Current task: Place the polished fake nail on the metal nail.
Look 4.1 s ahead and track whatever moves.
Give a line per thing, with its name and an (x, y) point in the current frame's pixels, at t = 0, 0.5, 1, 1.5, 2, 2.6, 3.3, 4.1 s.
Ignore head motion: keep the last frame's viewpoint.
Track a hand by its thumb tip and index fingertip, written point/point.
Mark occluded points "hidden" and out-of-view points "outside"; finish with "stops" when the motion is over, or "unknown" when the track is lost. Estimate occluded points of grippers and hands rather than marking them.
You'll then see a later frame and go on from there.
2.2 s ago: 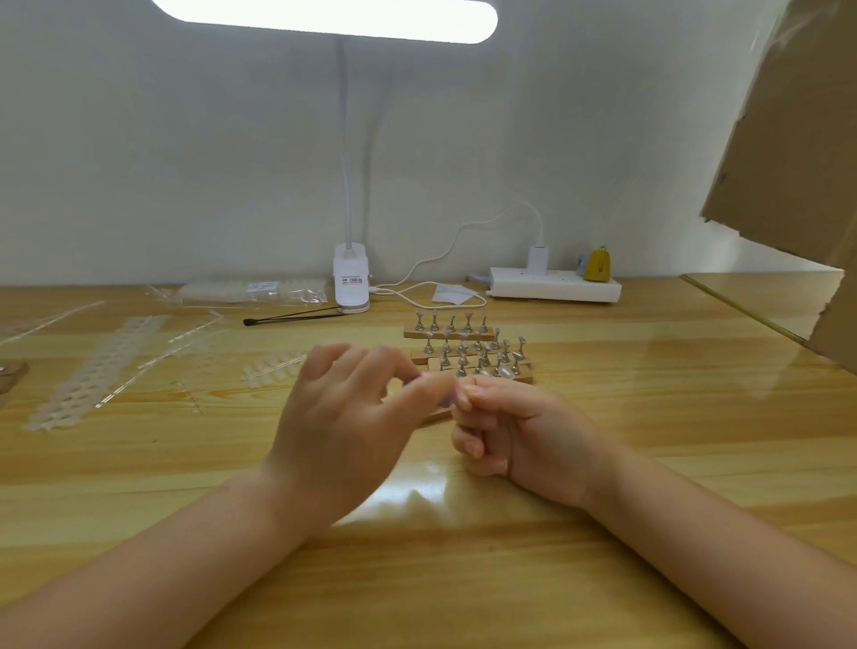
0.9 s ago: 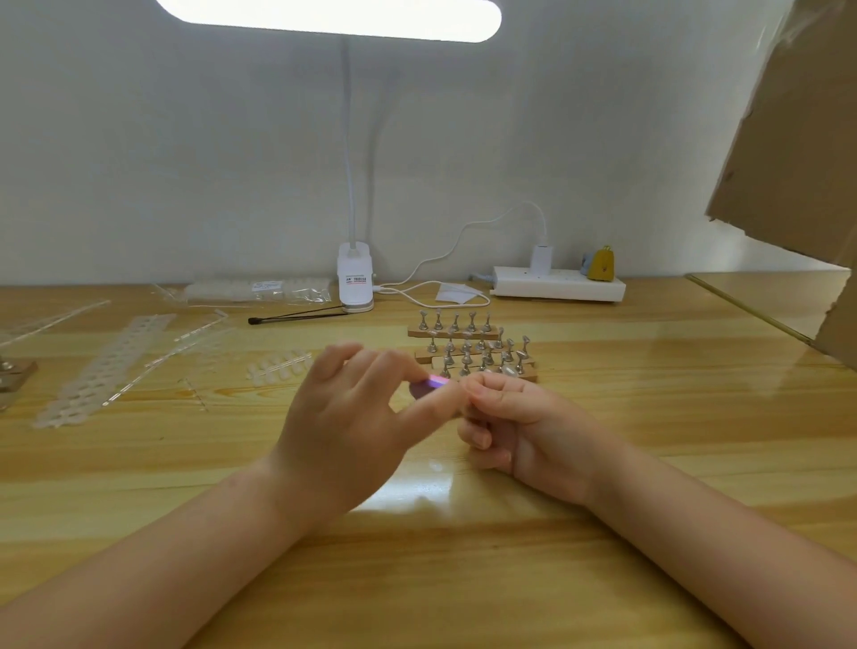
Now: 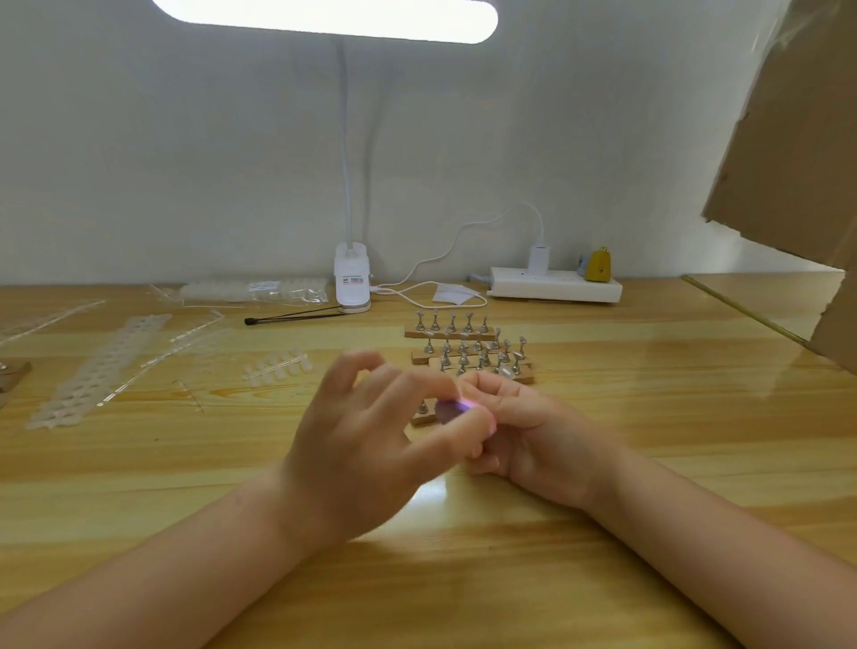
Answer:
purple oval nail buffer: (454, 409) (432, 420) (438, 437) stops
wooden board with five metal nail stands: (426, 419) (426, 419) (426, 419) (426, 419) (455, 410) (444, 414) (439, 413) hidden
clear fake nail: (459, 391) (480, 368) (451, 390) (469, 376) (458, 384) (457, 391) (437, 391) (438, 393)
left hand: (447, 395)/(476, 400) (436, 423)/(440, 402) (461, 409)/(459, 388) (403, 384)/(399, 370) (411, 390)/(412, 383) (418, 391)/(415, 386) (433, 396)/(428, 386) (443, 403)/(437, 391)
right hand: (454, 397)/(462, 405) (482, 362)/(477, 379) (448, 387)/(439, 409) (472, 369)/(475, 419) (465, 399)/(470, 418) (453, 390)/(453, 397) (444, 410)/(439, 403) (447, 408)/(439, 401)

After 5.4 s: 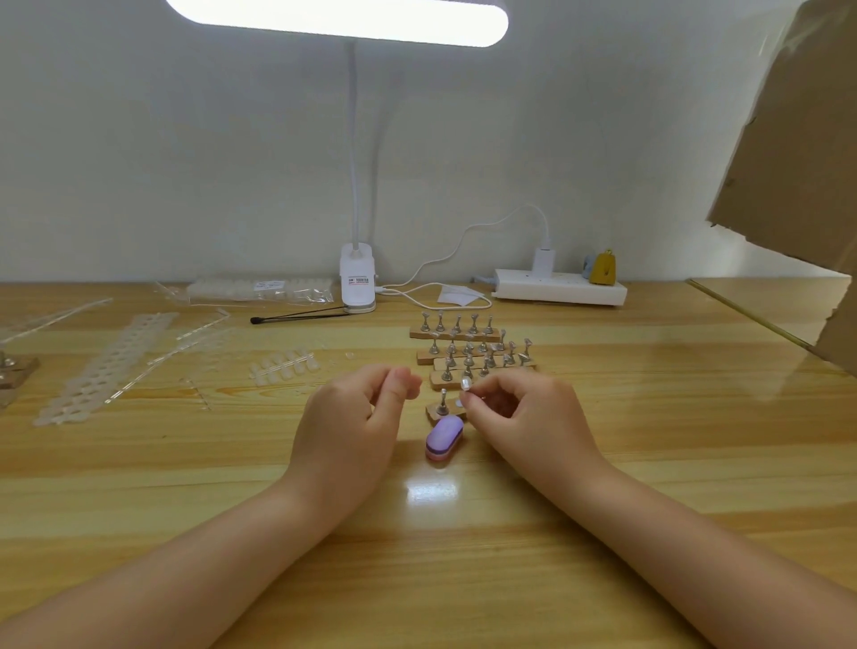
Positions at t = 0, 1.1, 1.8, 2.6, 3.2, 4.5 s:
purple oval nail buffer: (445, 435) (445, 435) (445, 435) (445, 435) (445, 435) (434, 382)
plastic strip of clear fake nails: hidden hidden (445, 390) (406, 427) (379, 454) hidden
clear fake nail: hidden hidden hidden (439, 404) (465, 380) (460, 384)
left hand: (401, 364)/(425, 384) (361, 376)/(369, 378) (437, 395)/(437, 364) (427, 399)/(420, 411) (426, 391)/(428, 402) (426, 389)/(435, 356)
right hand: (465, 397)/(463, 403) (457, 401)/(483, 441) (473, 377)/(454, 397) (438, 408)/(441, 424) (465, 390)/(464, 397) (464, 391)/(462, 393)

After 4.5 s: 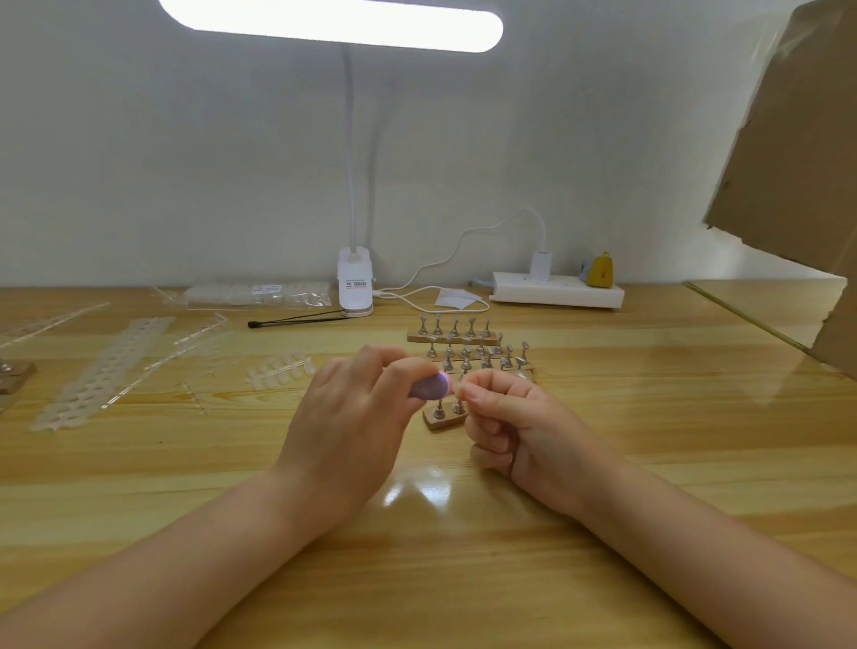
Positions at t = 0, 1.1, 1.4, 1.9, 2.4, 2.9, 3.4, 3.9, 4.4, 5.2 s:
purple oval nail buffer: (430, 387) (427, 381) (435, 388) (429, 388) (454, 403) (437, 396) (447, 398) (432, 386) (440, 393) (427, 381)
left hand: (422, 393)/(431, 360) (410, 392)/(453, 369) (422, 385)/(444, 362) (413, 397)/(452, 371) (430, 397)/(480, 388) (430, 390)/(448, 368) (440, 400)/(457, 372) (422, 397)/(467, 374) (424, 397)/(474, 383) (416, 387)/(454, 370)
right hand: (461, 396)/(459, 397) (462, 405)/(451, 403) (462, 398)/(465, 397) (463, 400)/(464, 400) (455, 415)/(442, 412) (460, 402)/(462, 402) (462, 396)/(468, 394) (462, 407)/(457, 402) stops

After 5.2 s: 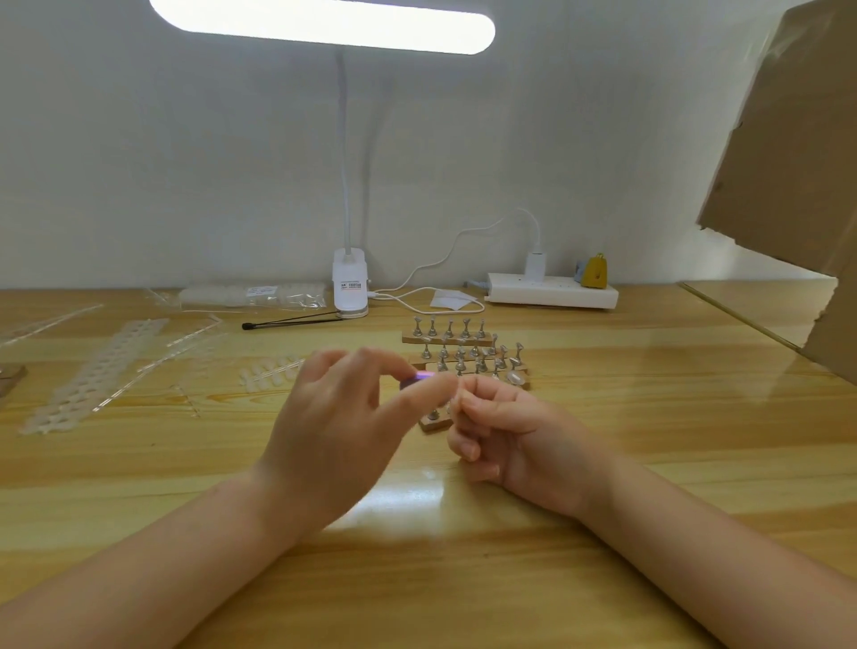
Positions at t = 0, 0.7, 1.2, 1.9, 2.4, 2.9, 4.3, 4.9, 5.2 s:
purple oval nail buffer: (419, 383) (444, 404) (438, 438) (436, 455) stops
clear fake nail: (454, 399) (453, 396) (452, 394) (452, 391) (435, 400) stops
left hand: (409, 388)/(446, 371) (439, 401)/(454, 372) (444, 422)/(441, 372) (422, 404)/(417, 394) (410, 400)/(409, 390) (432, 399)/(421, 389) (436, 404)/(436, 393) (435, 410)/(432, 394) (432, 414)/(426, 426)
right hand: (456, 406)/(450, 406) (453, 400)/(457, 400) (456, 397)/(457, 408) (450, 393)/(454, 420) (434, 410)/(426, 405) (437, 404)/(432, 401) (440, 406)/(426, 403) (440, 407)/(430, 402) (445, 416)/(434, 408)

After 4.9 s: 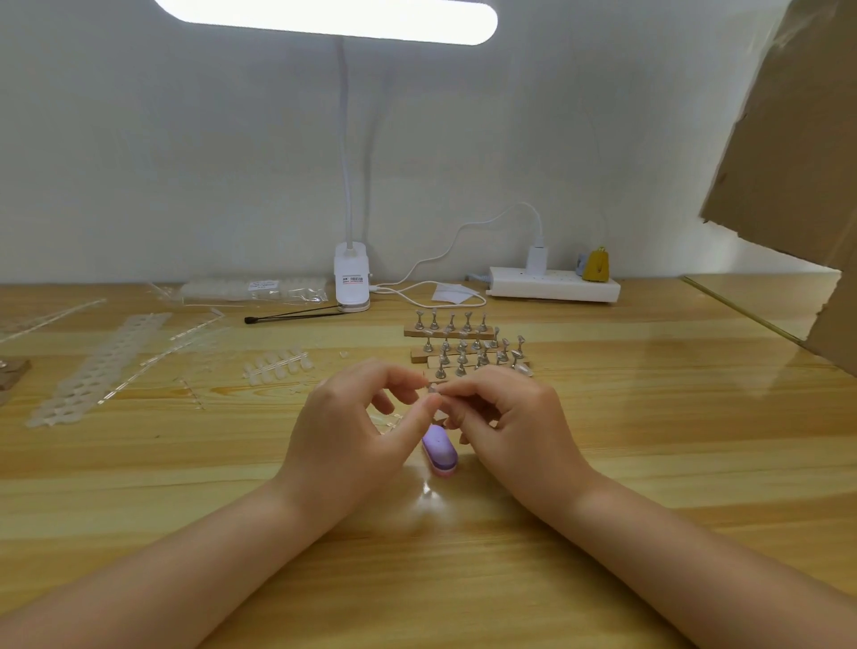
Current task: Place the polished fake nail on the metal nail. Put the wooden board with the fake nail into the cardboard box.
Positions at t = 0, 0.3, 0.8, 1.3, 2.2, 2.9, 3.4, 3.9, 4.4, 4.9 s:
wooden board with five metal nail stands: (451, 423) (446, 420) (437, 415) (446, 414) (472, 409) (585, 294) (776, 329) (794, 326) (795, 317) (812, 316)
left hand: (438, 401)/(434, 385) (434, 406)/(428, 417) (394, 360)/(415, 371) (399, 369)/(419, 381) (395, 369)/(414, 384) (453, 393)/(449, 411) (592, 376)/(577, 380) (590, 375)/(579, 381) stops
right hand: (442, 398)/(432, 394) (447, 408)/(436, 400) (440, 400)/(435, 399) (461, 394)/(481, 426) (514, 423)/(523, 403) (630, 323)/(642, 319) (774, 347)/(799, 362) (771, 338)/(801, 365) (762, 347)/(754, 349) (689, 337)/(701, 333)

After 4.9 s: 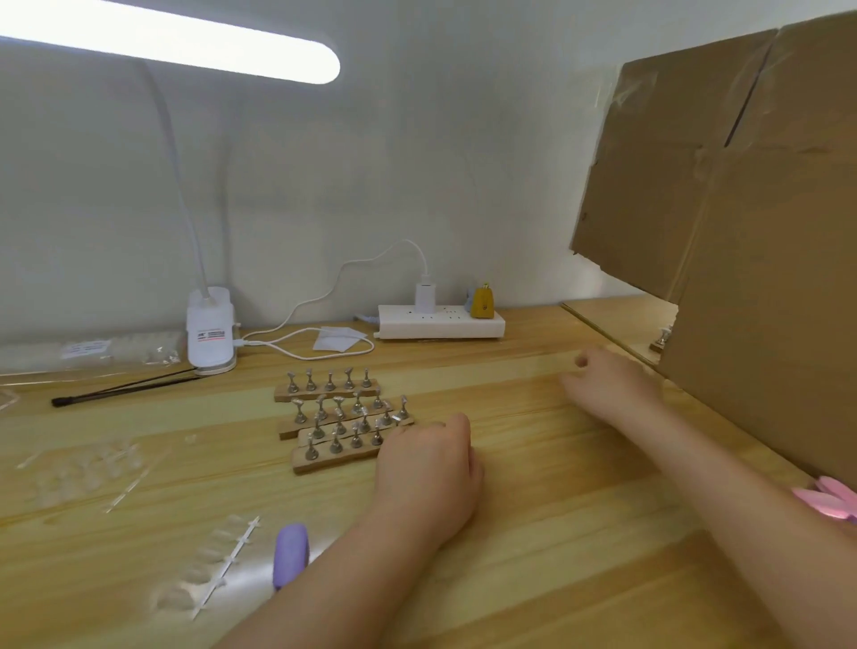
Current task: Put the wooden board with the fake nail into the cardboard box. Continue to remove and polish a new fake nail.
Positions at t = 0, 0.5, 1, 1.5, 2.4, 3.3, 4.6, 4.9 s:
purple oval nail buffer: (291, 555) (291, 555) (291, 555) (291, 555) (291, 555) (291, 555) (309, 483) (308, 485)
wooden board with five metal nail stands: (347, 455) (375, 450) (331, 470) (314, 496) (269, 561) stops
plastic strip of clear fake nails: (216, 566) (216, 566) (216, 566) (212, 538) (268, 495) (271, 508) (101, 603) (101, 603)
clear fake nail: hidden hidden hidden hidden (307, 471) (294, 484) (339, 470) (338, 463)
left hand: (470, 437)/(462, 440) (355, 449)/(344, 459) (235, 469)/(273, 416) (243, 526)/(196, 523) (288, 478)/(278, 442) (276, 485)/(287, 468) (305, 498)/(317, 453) (301, 497)/(315, 457)
right hand: (566, 373)/(577, 367) (415, 436)/(418, 435) (391, 450)/(393, 437) (374, 463)/(378, 445) (310, 490)/(309, 484) (292, 493)/(306, 516) (326, 482)/(318, 493) (327, 478)/(321, 486)

